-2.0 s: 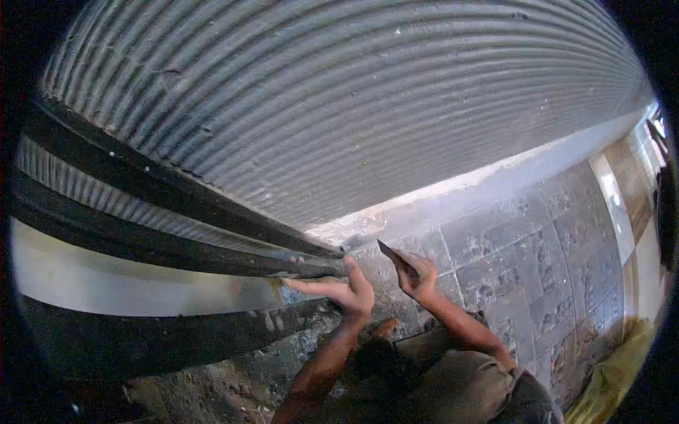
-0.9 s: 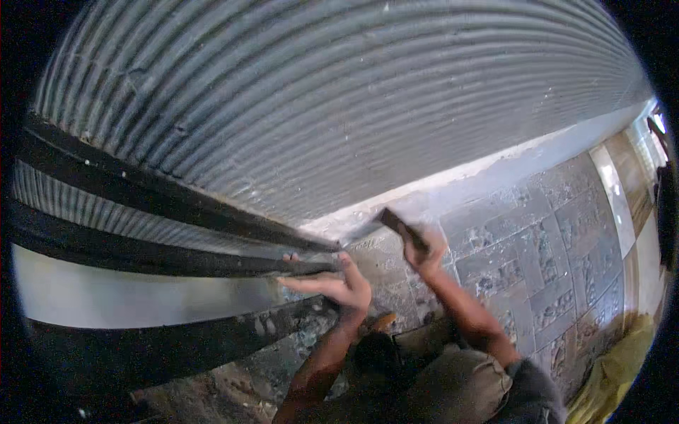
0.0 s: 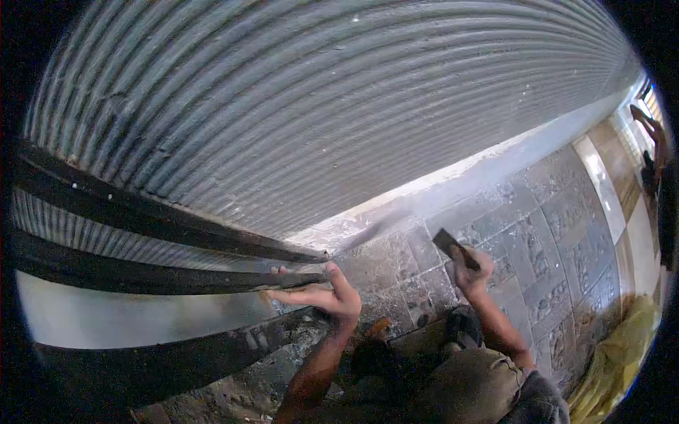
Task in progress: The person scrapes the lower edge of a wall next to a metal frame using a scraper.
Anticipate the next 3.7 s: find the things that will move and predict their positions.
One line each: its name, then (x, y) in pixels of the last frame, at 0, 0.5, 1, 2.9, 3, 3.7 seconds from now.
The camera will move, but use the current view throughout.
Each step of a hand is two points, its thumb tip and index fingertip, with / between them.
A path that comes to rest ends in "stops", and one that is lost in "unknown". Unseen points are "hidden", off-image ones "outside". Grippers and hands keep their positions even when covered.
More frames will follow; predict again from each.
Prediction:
flat rectangular metal scraper blade: (453, 248) (408, 269) (340, 255) (353, 248) (365, 254) (375, 252)
left hand: (328, 264)/(266, 285) (331, 263)/(265, 286) (330, 266)/(268, 290) (306, 320)/(318, 300) (307, 316)/(309, 294) (312, 341)/(315, 308)
right hand: (447, 246)/(451, 241) (414, 273)/(412, 264) (344, 262)/(335, 248) (377, 260)/(350, 241) (383, 263)/(351, 244) (393, 264)/(376, 258)

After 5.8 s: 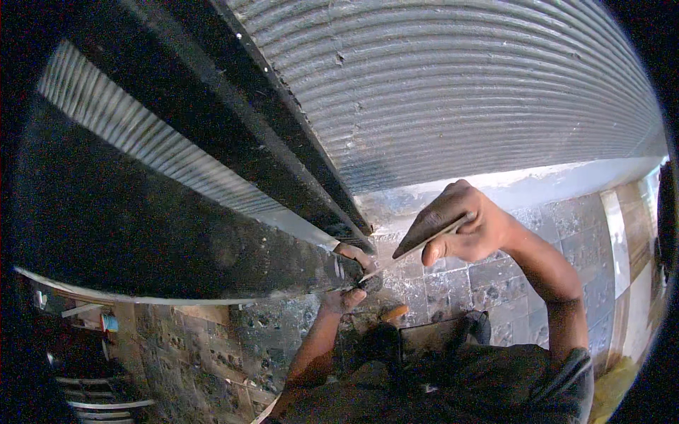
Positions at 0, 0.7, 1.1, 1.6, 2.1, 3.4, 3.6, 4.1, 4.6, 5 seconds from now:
flat rectangular metal scraper blade: (426, 230) (415, 234) (440, 215) (422, 224) (432, 223) (459, 217) (427, 251) (421, 241) (435, 226) (488, 242)
right hand: (425, 268)/(412, 248) (427, 250)/(423, 241) (440, 212)/(427, 198) (421, 222)/(417, 209) (439, 228)/(442, 222) (459, 231)/(460, 215) (429, 248)/(424, 234) (421, 237)/(419, 222) (435, 232)/(433, 216) (475, 248)/(477, 231)

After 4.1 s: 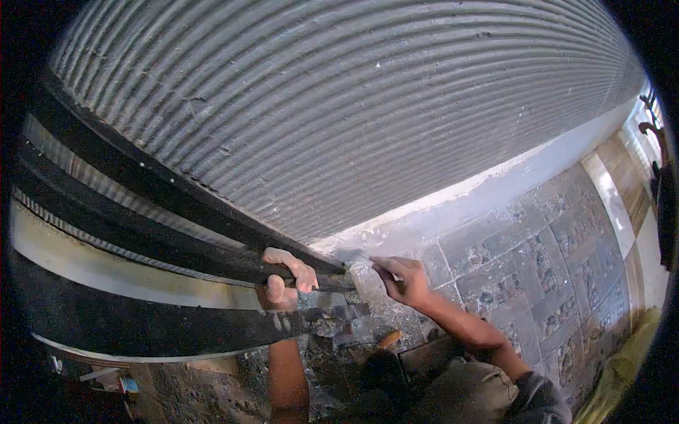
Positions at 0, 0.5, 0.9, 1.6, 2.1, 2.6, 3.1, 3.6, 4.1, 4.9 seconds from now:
flat rectangular metal scraper blade: (386, 272) (398, 254) (456, 254) (358, 257) (418, 258) (429, 274) (389, 295) (434, 256) (457, 260) (398, 263)
right hand: (386, 268)/(379, 255) (401, 260)/(394, 245) (447, 265)/(444, 249) (376, 266)/(362, 251) (408, 267)/(401, 245) (419, 281)/(421, 269) (394, 299)/(391, 292) (438, 255)/(435, 244) (455, 267)/(458, 256) (407, 272)/(404, 258)

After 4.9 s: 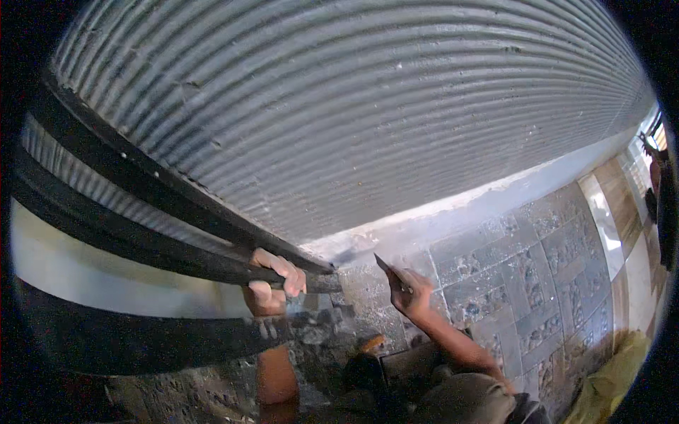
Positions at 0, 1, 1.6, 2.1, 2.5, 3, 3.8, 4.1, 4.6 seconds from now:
flat rectangular metal scraper blade: (390, 272) (350, 272) (401, 270) (389, 286) (380, 298) stops
putty knife with orange wooden handle: (371, 343) (371, 343) (371, 343) (371, 343) (371, 343) (383, 330) (451, 275) (464, 295) (480, 365)
left hand: (247, 289)/(279, 269) (253, 288)/(283, 266) (239, 291)/(273, 273) (319, 336)/(309, 332) (355, 339)/(349, 326) (382, 337)/(375, 326) (290, 312)/(301, 304) (275, 230)/(295, 217) (260, 233)/(292, 220)
right hand: (397, 278)/(395, 265) (357, 274)/(345, 264) (406, 271)/(400, 259) (393, 290)/(394, 280) (409, 310)/(394, 285) (392, 331)/(393, 314) (449, 274)/(450, 288) (450, 294)/(458, 306) (396, 347)/(420, 346)

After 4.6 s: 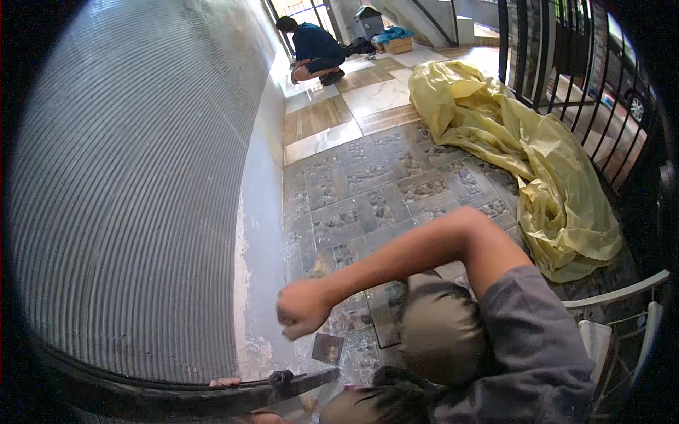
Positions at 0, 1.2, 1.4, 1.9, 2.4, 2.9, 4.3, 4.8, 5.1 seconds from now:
putty knife with orange wooden handle: (316, 273) (304, 285) (260, 347) (297, 305) (295, 300) (268, 344) (294, 301) (272, 334) (267, 335)
left hand: (215, 392)/(214, 372) (230, 403)/(231, 391) (229, 404)/(231, 390) (228, 405)/(225, 383) (227, 402)/(227, 392) (237, 404)/(221, 386) (234, 406)/(233, 394) (240, 401)/(229, 391) (231, 401)/(231, 394)
right hand: (293, 330)/(305, 315) (313, 270)/(310, 286) (284, 302)/(281, 316) (317, 285)/(313, 300) (314, 279)/(314, 295) (271, 311)/(280, 320) (313, 283)/(315, 299) (290, 298)/(294, 311) (289, 299)/(293, 312)

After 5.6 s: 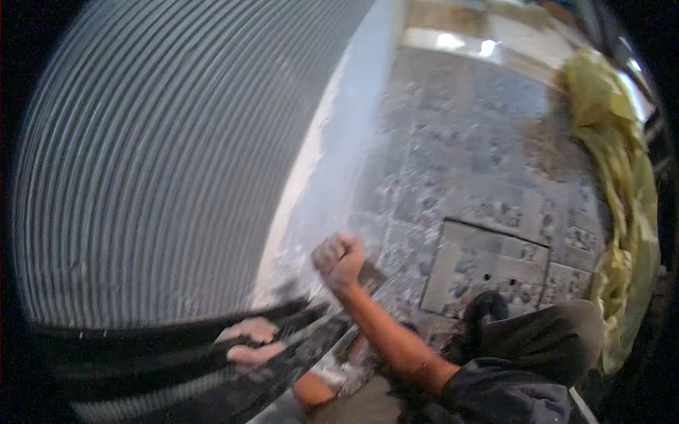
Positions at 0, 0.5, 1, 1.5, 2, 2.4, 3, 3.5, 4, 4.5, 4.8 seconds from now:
putty knife with orange wooden handle: (317, 263) (344, 259) (357, 252) (362, 252) (366, 247) (368, 246) (374, 243) (376, 242) (379, 244) (409, 212) (411, 215)
left hand: (226, 345)/(238, 327) (221, 334)/(234, 320) (222, 328)/(234, 314) (224, 331)/(234, 316) (225, 335)/(233, 321) (232, 327)/(246, 326) (251, 338)/(263, 326) (232, 324)/(237, 320) (233, 338)/(234, 320) (301, 360)/(280, 348) (352, 347)/(341, 345)
right hand: (345, 231)/(342, 255) (377, 225)/(376, 248) (393, 224)/(390, 248) (397, 223)/(394, 246) (402, 222)/(398, 244) (406, 220)/(401, 242) (412, 216)/(407, 238) (415, 216)/(410, 237) (417, 217)/(412, 239) (433, 194)/(427, 197) (432, 199)/(438, 198)

